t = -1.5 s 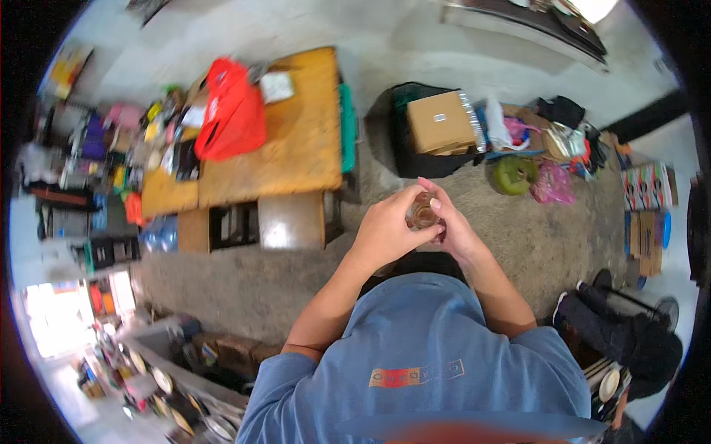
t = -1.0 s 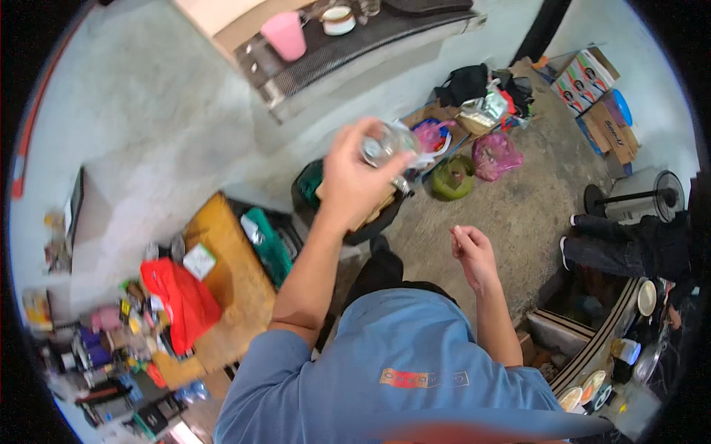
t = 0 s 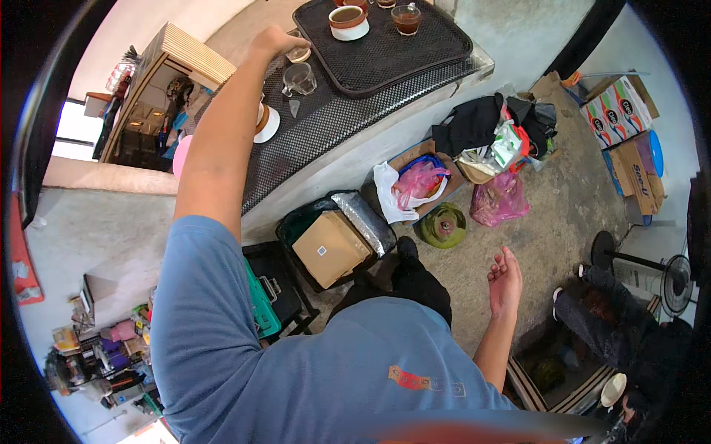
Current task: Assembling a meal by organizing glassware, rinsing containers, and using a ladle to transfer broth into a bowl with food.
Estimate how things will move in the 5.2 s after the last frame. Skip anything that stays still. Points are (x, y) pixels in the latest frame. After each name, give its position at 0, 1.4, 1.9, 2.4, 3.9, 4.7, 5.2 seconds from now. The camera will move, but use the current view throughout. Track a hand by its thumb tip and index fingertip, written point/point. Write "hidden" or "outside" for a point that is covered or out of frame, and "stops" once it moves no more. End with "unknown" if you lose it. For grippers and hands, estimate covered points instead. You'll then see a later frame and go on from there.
white ceramic cup with brown band: (348, 22) (348, 22) (348, 22) (348, 22) (348, 22) (286, 323) outside
black-handled knife: hidden (257, 80) (220, 123) (187, 175) (196, 213) (196, 213) hidden
left hand: (308, 43)/(278, 44) (281, 72)/(264, 75) (156, 29)/(161, 38) (191, 196)/(193, 201) (364, 24)/(322, 18) (316, 329)/(267, 309) (285, 439)/(270, 441)
right hand: (509, 253)/(503, 248) (512, 234)/(503, 232) (494, 208)/(485, 207) (462, 185)/(455, 184) (476, 215)/(466, 214) (313, 276)/(293, 276) (273, 427)/(277, 424)

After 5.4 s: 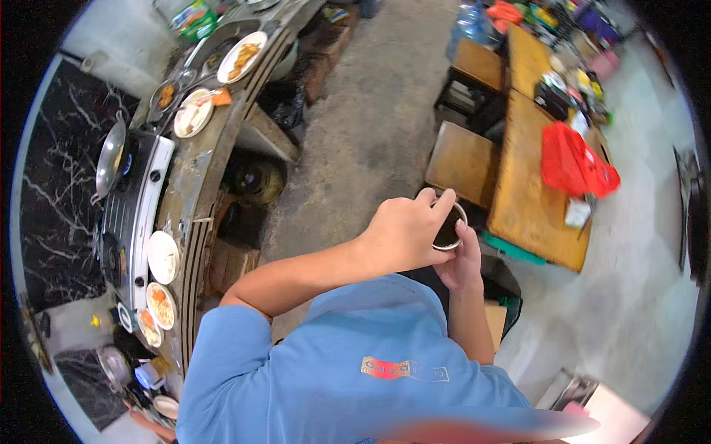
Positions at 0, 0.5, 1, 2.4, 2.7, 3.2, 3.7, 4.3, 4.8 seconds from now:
white ceramic cup with brown band: (448, 225) (378, 60) (300, 5) (237, 13) (246, 6) outside (425, 107) (459, 342) (554, 435)
left hand: (450, 249)/(446, 195) (385, 76)/(363, 42) (304, 10)/outside (232, 35)/(224, 41) (234, 38)/(228, 41) (271, 18)/(272, 14) (414, 118)/(452, 94) (449, 350)/(482, 356) (543, 431)/(564, 429)
right hand: (461, 220)/(438, 205) (388, 54)/(375, 63) (315, 1)/(301, 10) (238, 17)/(228, 9) (241, 7)/outside outside (435, 104)/(436, 103) (455, 361)/(463, 337) (476, 410)/(481, 400)

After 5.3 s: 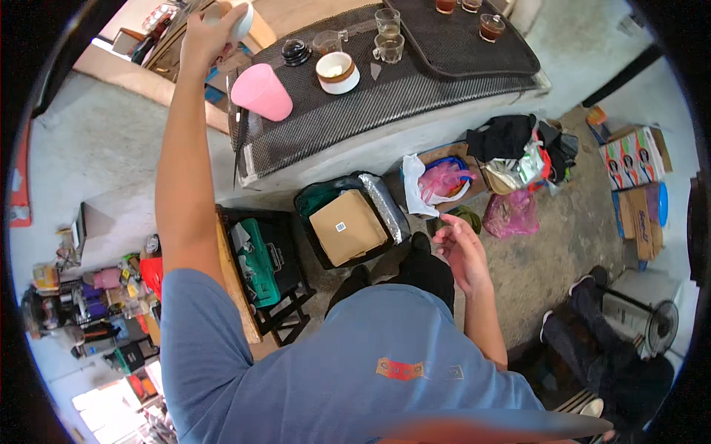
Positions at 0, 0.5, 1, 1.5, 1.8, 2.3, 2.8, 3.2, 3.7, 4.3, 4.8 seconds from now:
white ceramic cup with brown band: (230, 20) (257, 67) (260, 77) (259, 73) (259, 73) (259, 73) (259, 73) hidden hidden hidden hidden
small clear glass mug: (491, 28) (491, 28) (491, 28) (491, 28) (491, 28) (484, 26) (482, 85) (363, 276) (280, 417) outside outside
left hand: (247, 11)/(210, 22) (259, 62)/(245, 71) (264, 81)/(241, 84) (302, 3)/(276, 15) (482, 32)/(462, 10) (492, 40)/(472, 16) (497, 109)/(469, 75) (376, 291)/(340, 273) (288, 417)/(271, 417) (239, 443)/outside outside
right hand: (457, 225)/(443, 217) (501, 200)/(489, 196) (504, 207)/(495, 199) (503, 201)/(493, 192) (507, 201)/(498, 193) (526, 220)/(522, 211) (486, 178)/(474, 172) (372, 249)/(351, 246) (271, 408)/(273, 401) (236, 437)/(240, 436) outside

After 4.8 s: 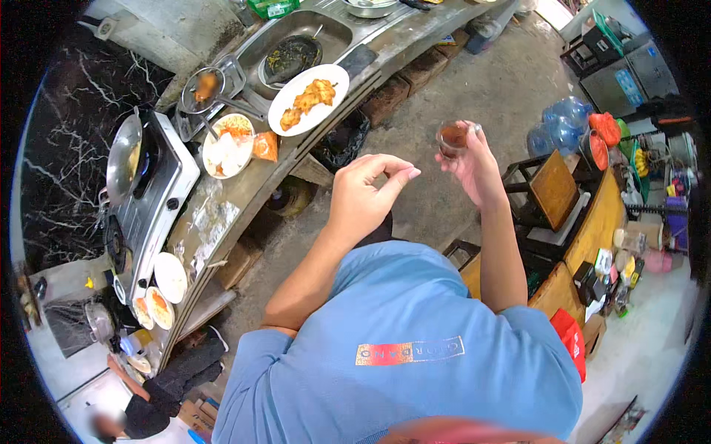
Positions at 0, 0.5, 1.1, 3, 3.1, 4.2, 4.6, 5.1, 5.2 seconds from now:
small clear glass mug: (453, 139) (355, 29) (324, 20) (264, 30) (262, 29) (264, 30) (257, 45) stops
left hand: (410, 171)/(406, 167) (319, 53)/(333, 59) (241, 5)/(250, 20) (252, 28)/(252, 27) (254, 28)/(253, 27) (250, 27)/(254, 31) (246, 40)/(248, 44) stops
right hand: (470, 132)/(456, 125) (347, 27)/(360, 23) (322, 24)/(323, 12) (263, 14)/(259, 23) (263, 14)/(259, 23) (263, 16)/(261, 19) (259, 17)/(258, 21) (266, 22)/(268, 25) (266, 22)/(268, 25)

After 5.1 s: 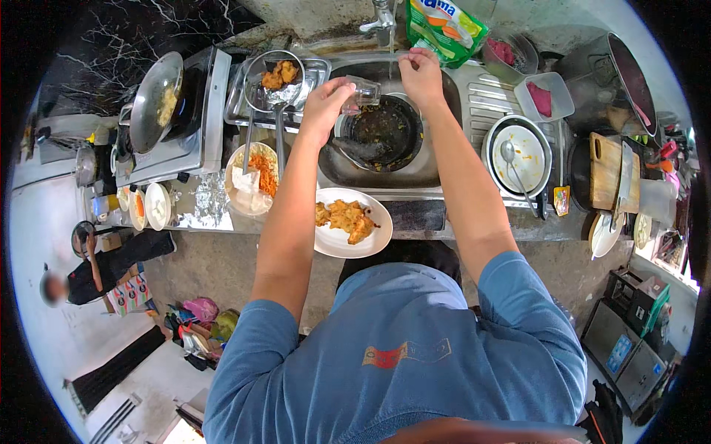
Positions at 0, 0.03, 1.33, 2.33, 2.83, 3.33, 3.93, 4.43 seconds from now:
small clear glass mug: (361, 94) (361, 95) (375, 80) (411, 72) (428, 139) (441, 144) (435, 130) (428, 148)
left hand: (350, 85)/(351, 81) (350, 86)/(351, 82) (356, 71)/(359, 72) (378, 28)/(378, 46) (388, 15)/(372, 22) (405, 143)/(427, 107) (441, 140)/(429, 118) (442, 128)/(437, 148)
right hand: (398, 60)/(398, 61) (398, 60)/(399, 61) (398, 56)/(398, 52) (429, 62)/(410, 66) (445, 126)/(427, 130) (457, 133)/(446, 136) (440, 161)/(459, 152) (430, 161)/(442, 141)

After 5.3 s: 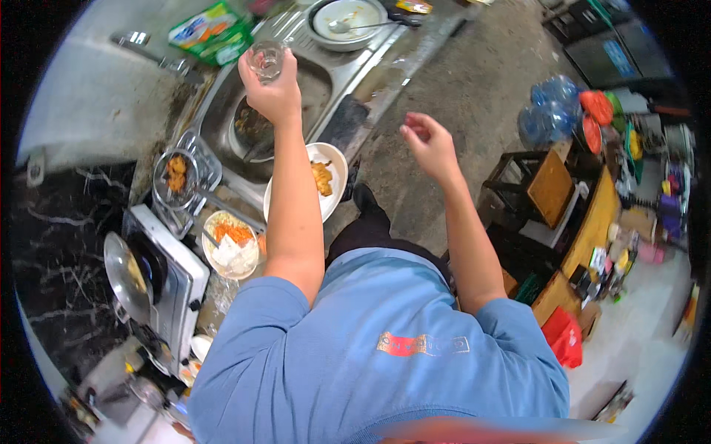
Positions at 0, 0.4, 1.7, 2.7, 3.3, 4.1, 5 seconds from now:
small clear glass mug: (267, 61) (525, 207) outside outside outside outside outside
left hand: (291, 49)/(251, 48) (524, 214)/(530, 178) outside outside outside outside outside
right hand: (403, 128)/(409, 116) (496, 251)/(499, 239) outside outside outside outside outside

